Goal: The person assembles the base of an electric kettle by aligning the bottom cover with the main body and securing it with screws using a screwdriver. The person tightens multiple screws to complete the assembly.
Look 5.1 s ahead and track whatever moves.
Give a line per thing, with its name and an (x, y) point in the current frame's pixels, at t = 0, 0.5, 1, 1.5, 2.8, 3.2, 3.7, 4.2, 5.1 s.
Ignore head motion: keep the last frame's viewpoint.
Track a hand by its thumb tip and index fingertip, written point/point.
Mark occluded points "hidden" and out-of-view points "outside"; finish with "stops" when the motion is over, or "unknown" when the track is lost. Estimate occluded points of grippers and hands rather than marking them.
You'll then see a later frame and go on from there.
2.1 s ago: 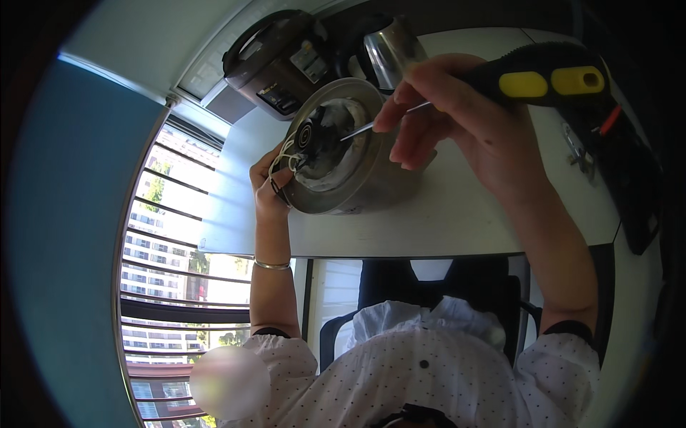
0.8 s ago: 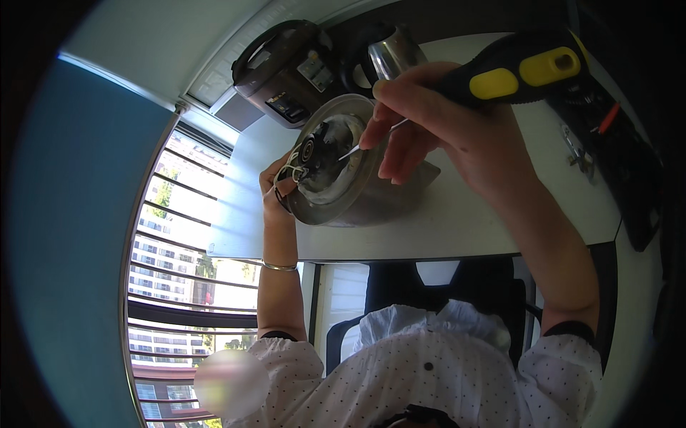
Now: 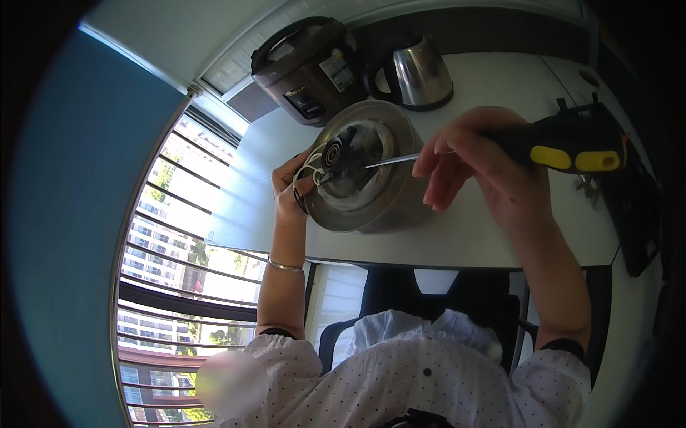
steel kettle with exposed wiring: (362, 167) (359, 176) (358, 190) (369, 166) (398, 168) (411, 167) stops
black and yellow screwdriver: (514, 146) (510, 120) (514, 117) (538, 130) (505, 180) (497, 175) (492, 184) (490, 186) (491, 190)
left hand: (309, 181)/(317, 147) (298, 177)/(308, 148) (288, 169)/(305, 146) (312, 175)/(317, 140) (351, 191)/(334, 159) (370, 192)/(352, 151) (379, 199)/(363, 149) (383, 205)/(363, 152) (384, 202)/(363, 152)
right hand: (465, 130)/(441, 147) (451, 107)/(424, 117) (466, 105)/(440, 114) (494, 107)/(474, 134) (462, 174)/(482, 159) (449, 173)/(477, 159) (449, 181)/(478, 162) stops

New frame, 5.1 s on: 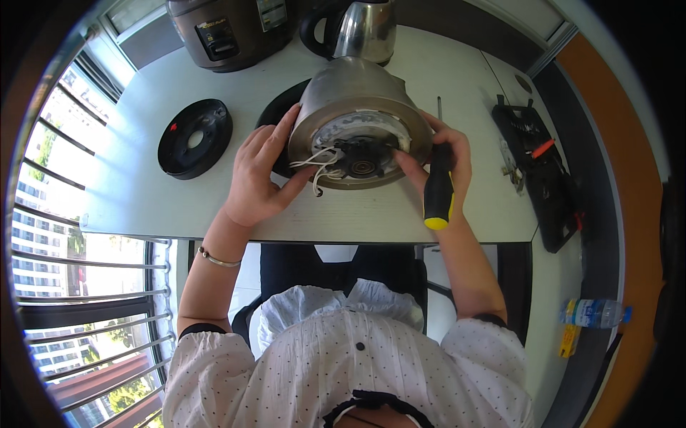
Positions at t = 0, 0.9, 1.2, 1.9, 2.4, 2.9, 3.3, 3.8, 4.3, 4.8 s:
steel kettle with exposed wiring: (356, 124) (352, 123) (351, 123) (348, 124) (345, 122) stops
black and yellow screwdriver: (439, 167) (443, 166) (440, 164) (473, 173) (512, 214) (438, 229) (482, 157) (480, 156) (433, 208) (471, 168)
left hand: (310, 169)/(297, 104) (314, 162)/(299, 100) (310, 161)/(296, 100) (312, 162)/(296, 99) (323, 164)/(301, 97) (334, 175)/(313, 105) (331, 177)/(315, 108) (333, 180)/(317, 111) (333, 181)/(314, 110) (328, 173)/(311, 106)
right hand: (391, 155)/(431, 139) (398, 151)/(437, 137) (396, 151)/(434, 137) (445, 146)/(449, 133) (550, 229)/(511, 207) (442, 228)/(427, 219) (500, 132)/(462, 160) (478, 141)/(460, 160) (405, 215)/(400, 208) (464, 177)/(443, 171)

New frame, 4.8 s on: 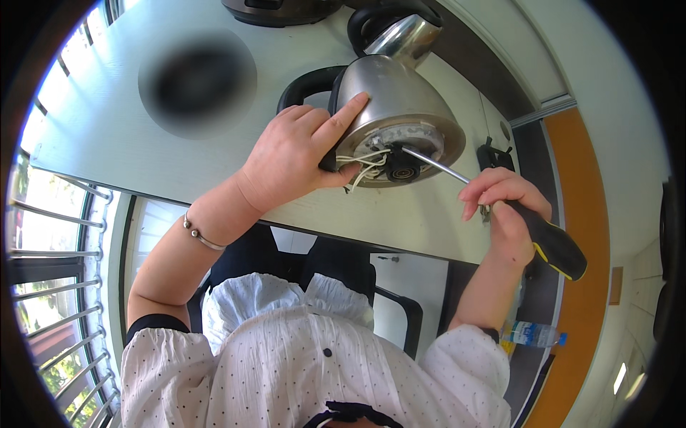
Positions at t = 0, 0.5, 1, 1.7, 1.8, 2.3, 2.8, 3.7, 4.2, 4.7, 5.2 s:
steel kettle with exposed wiring: (391, 120) (390, 122) (393, 120) (391, 121) (390, 121) (390, 121) (395, 124) (397, 127) (388, 121) (378, 112) (387, 109)
black and yellow screwdriver: (506, 205) (503, 225) (465, 260) (431, 258) (434, 260) (438, 267) (457, 261) (454, 254) (472, 256) (449, 214) (444, 173)
left hand: (347, 164)/(368, 95) (349, 159)/(358, 85) (340, 143)/(341, 74) (345, 151)/(348, 78) (344, 151)/(348, 78) (340, 144)/(341, 74) (318, 138)/(326, 73) (317, 142)/(329, 75) (311, 129)/(314, 67) (295, 115)/(295, 68) (312, 125)/(314, 73)
right hand: (500, 210)/(481, 200) (515, 229)/(494, 216) (475, 258)/(453, 254) (426, 253)/(414, 248) (433, 258)/(419, 251) (442, 267)/(428, 261) (453, 258)/(446, 251) (448, 247)/(441, 244) (464, 246)/(461, 241) (449, 212)/(450, 201) (450, 176)/(443, 161)

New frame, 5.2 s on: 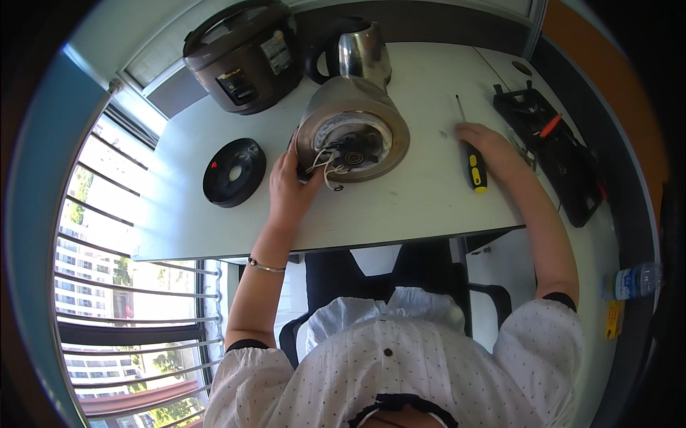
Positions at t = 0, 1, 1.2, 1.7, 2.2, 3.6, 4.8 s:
left hand: (323, 167)/(299, 132) (321, 189)/(290, 152) (317, 195)/(292, 162) (346, 236)/(343, 216) (409, 255)/(410, 218) (244, 270)/(227, 258) (338, 292)/(337, 276)
right hand: (475, 145)/(462, 134) (439, 189)/(435, 181) (409, 204)/(406, 196) (401, 192)/(400, 189) (422, 183)/(419, 176) (401, 217)/(406, 193) (252, 272)/(240, 243)

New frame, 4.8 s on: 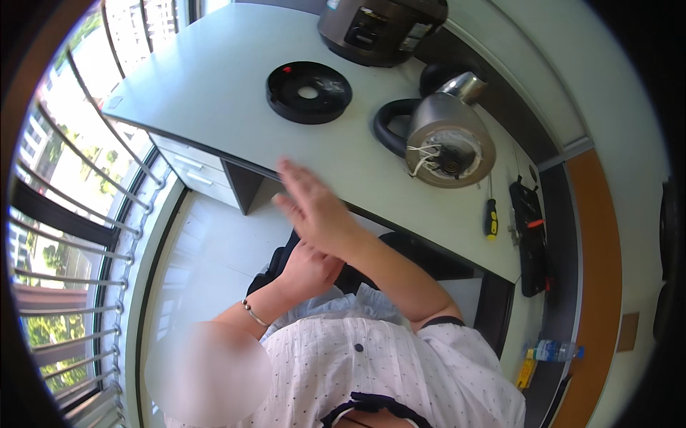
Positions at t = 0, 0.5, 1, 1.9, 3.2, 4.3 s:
steel kettle with exposed wiring: (447, 139) (447, 139) (447, 139) (458, 144) (459, 143) (472, 145)
round black kettle bottom cover: (309, 92) (309, 92) (309, 92) (309, 92) (307, 99) (407, 171)
left hand: (337, 263)/(347, 247) (328, 244)/(334, 223) (407, 178)/(396, 114) (437, 168)/(422, 112) (294, 134)/(288, 120) (337, 159)/(360, 160)
right hand: (279, 200)/(285, 161) (396, 201)/(411, 175) (439, 181)/(494, 154) (450, 177)/(493, 157) (456, 182)/(499, 164) (444, 211)/(466, 184)

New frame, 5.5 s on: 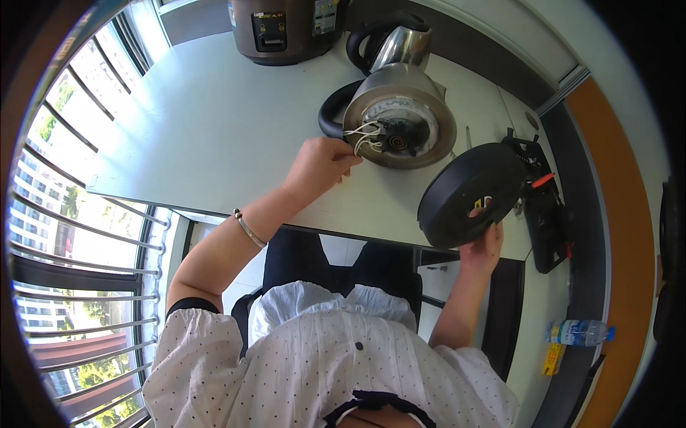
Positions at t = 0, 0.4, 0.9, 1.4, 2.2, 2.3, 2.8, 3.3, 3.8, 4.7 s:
round black kettle bottom cover: (472, 197) (460, 198) (457, 199) (455, 201) (454, 201) (454, 201) (449, 196) (453, 178) (433, 186) (471, 155)
left hand: (359, 162)/(352, 163) (355, 155)/(346, 124) (353, 158)/(348, 153) (360, 156)/(359, 153) (352, 140)/(350, 131) (350, 142)/(348, 130) (351, 137)/(339, 93) (358, 145)/(354, 92) stops
right hand: (494, 222)/(489, 198) (488, 228)/(485, 202) (486, 227)/(483, 202) (485, 228)/(481, 204) (484, 229)/(482, 204) (484, 229)/(482, 204) (480, 225)/(479, 201) (480, 209)/(481, 192) (477, 198)/(482, 169) (488, 197)/(478, 181)

